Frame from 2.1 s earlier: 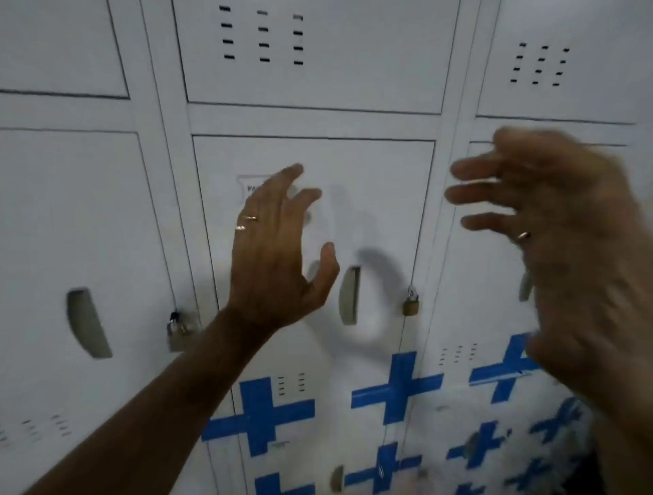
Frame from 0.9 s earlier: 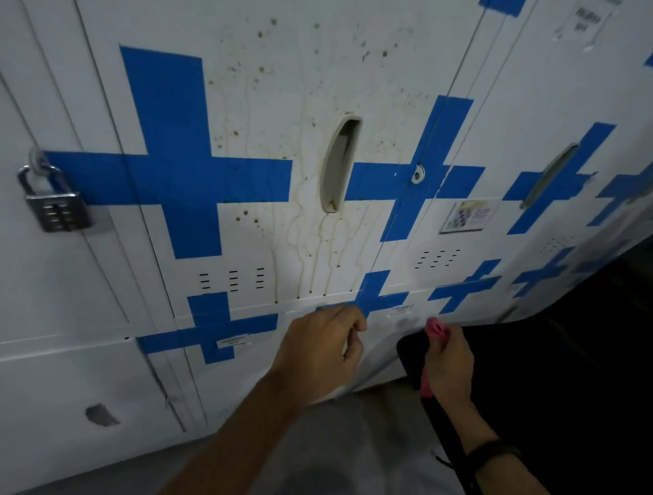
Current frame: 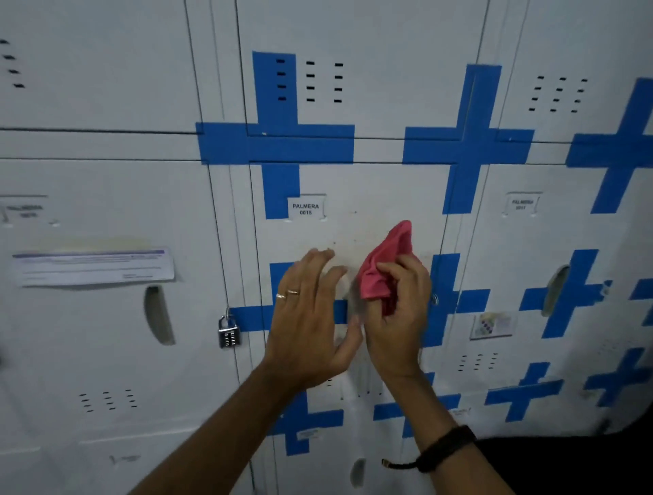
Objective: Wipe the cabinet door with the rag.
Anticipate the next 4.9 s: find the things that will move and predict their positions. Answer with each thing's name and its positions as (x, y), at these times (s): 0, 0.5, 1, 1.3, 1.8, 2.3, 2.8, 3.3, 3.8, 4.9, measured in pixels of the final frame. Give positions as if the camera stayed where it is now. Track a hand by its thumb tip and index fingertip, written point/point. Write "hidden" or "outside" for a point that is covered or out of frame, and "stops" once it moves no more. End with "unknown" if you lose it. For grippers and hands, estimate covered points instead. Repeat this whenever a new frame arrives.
pink rag: (386, 263) (336, 229) (334, 264) (323, 327) (321, 365) (391, 384) (360, 379) (359, 356) (384, 285) (398, 237)
left hand: (357, 315)/(341, 266) (307, 254)/(265, 191) (306, 257)/(262, 195) (304, 252)/(259, 194) (299, 245)/(251, 192) (302, 249)/(256, 197) (301, 250)/(255, 199) (301, 252)/(256, 199) (302, 253)/(259, 198) (305, 255)/(263, 196)
right hand: (369, 279)/(379, 263) (313, 236)/(331, 197) (302, 274)/(325, 238) (295, 335)/(312, 298) (294, 375)/(303, 341) (373, 394)/(377, 358) (346, 397)/(333, 367) (337, 366)/(337, 332) (363, 280)/(398, 255) (372, 241)/(409, 206)

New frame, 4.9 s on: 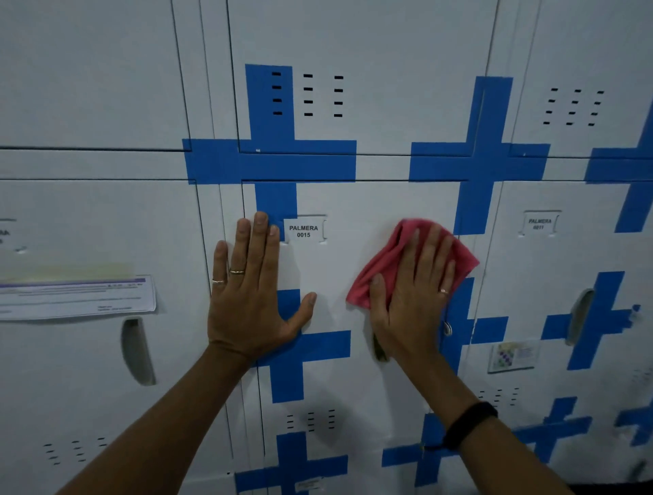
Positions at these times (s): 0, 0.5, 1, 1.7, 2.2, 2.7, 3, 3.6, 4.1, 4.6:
pink rag: (410, 265) (410, 275) (383, 272) (334, 286) (411, 305) (342, 369) (332, 285) (358, 407) (406, 258) (390, 325)
right hand: (382, 270)/(421, 232) (383, 291)/(402, 244) (354, 289)/(363, 241) (313, 309)/(313, 264) (389, 313)/(416, 278) (317, 386)/(325, 343) (303, 304)/(317, 265) (347, 424)/(338, 388) (386, 260)/(412, 222) (364, 338)/(390, 303)

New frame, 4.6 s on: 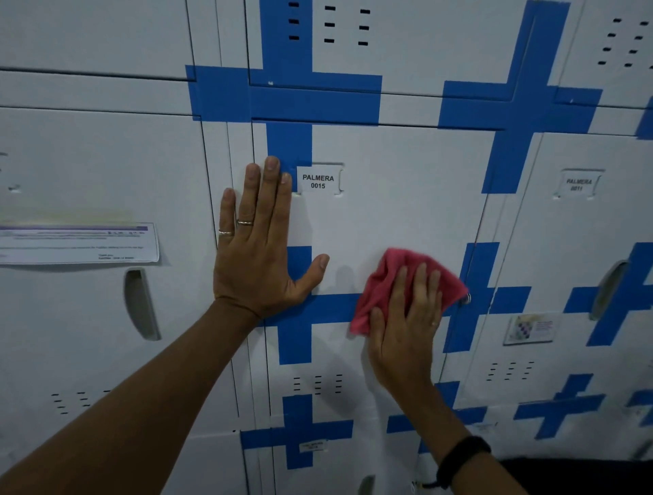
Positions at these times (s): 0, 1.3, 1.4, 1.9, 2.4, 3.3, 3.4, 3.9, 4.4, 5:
pink rag: (406, 291) (380, 320) (382, 331) (383, 315) (380, 329) (382, 323) (385, 304) (384, 336) (394, 265) (395, 310)
right hand: (378, 304)/(408, 268) (364, 336)/(386, 310) (367, 347)/(391, 325) (375, 319)/(396, 301) (355, 367)/(388, 331) (363, 334)/(397, 298) (366, 323)/(402, 280) (364, 360)/(394, 321) (379, 281)/(412, 243) (389, 310)/(404, 284)

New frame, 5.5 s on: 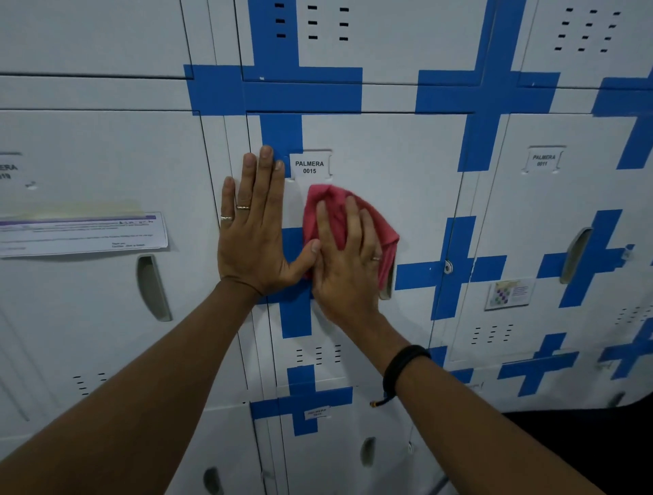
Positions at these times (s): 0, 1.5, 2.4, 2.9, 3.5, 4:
pink rag: (347, 231) (420, 175) (328, 354) (343, 362) (458, 384) (392, 350)
left hand: (318, 229)/(268, 161) (313, 223)/(267, 158) (310, 227)/(265, 168) (328, 342)/(315, 330) (418, 354)/(413, 346) (369, 318)/(371, 304)
right hand: (316, 245)/(330, 206) (409, 185)/(441, 153) (316, 379)/(315, 335) (346, 334)/(352, 326) (476, 355)/(476, 351) (417, 327)/(420, 332)

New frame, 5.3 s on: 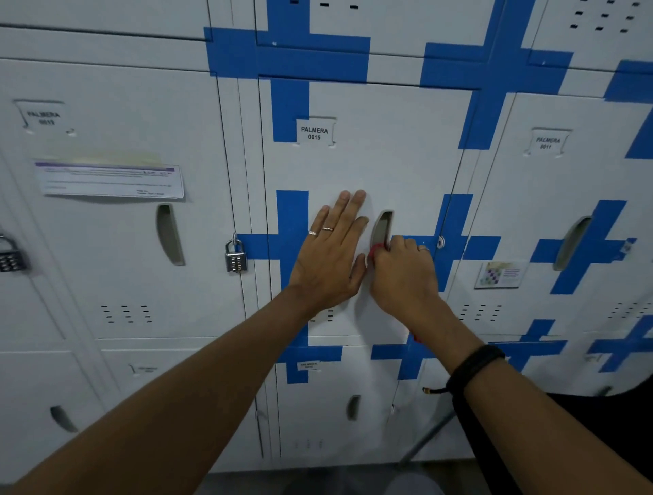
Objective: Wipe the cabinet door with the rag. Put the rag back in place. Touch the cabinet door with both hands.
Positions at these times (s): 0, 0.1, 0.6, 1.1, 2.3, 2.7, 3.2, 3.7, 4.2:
pink rag: (377, 257) (398, 304) (378, 289) (401, 296) (515, 419) (540, 430) (540, 430) hidden hidden
left hand: (365, 248)/(361, 211) (363, 248)/(360, 213) (358, 255)/(357, 214) (402, 258)/(401, 269) (477, 391)/(477, 403) (455, 350)/(458, 329) (364, 104)/(341, 16) outside outside
right hand: (377, 261)/(384, 256) (378, 261)/(387, 265) (374, 270)/(382, 252) (388, 288)/(394, 278) (508, 412)/(504, 404) (490, 352)/(483, 341) (467, 112)/(464, 88) outside outside

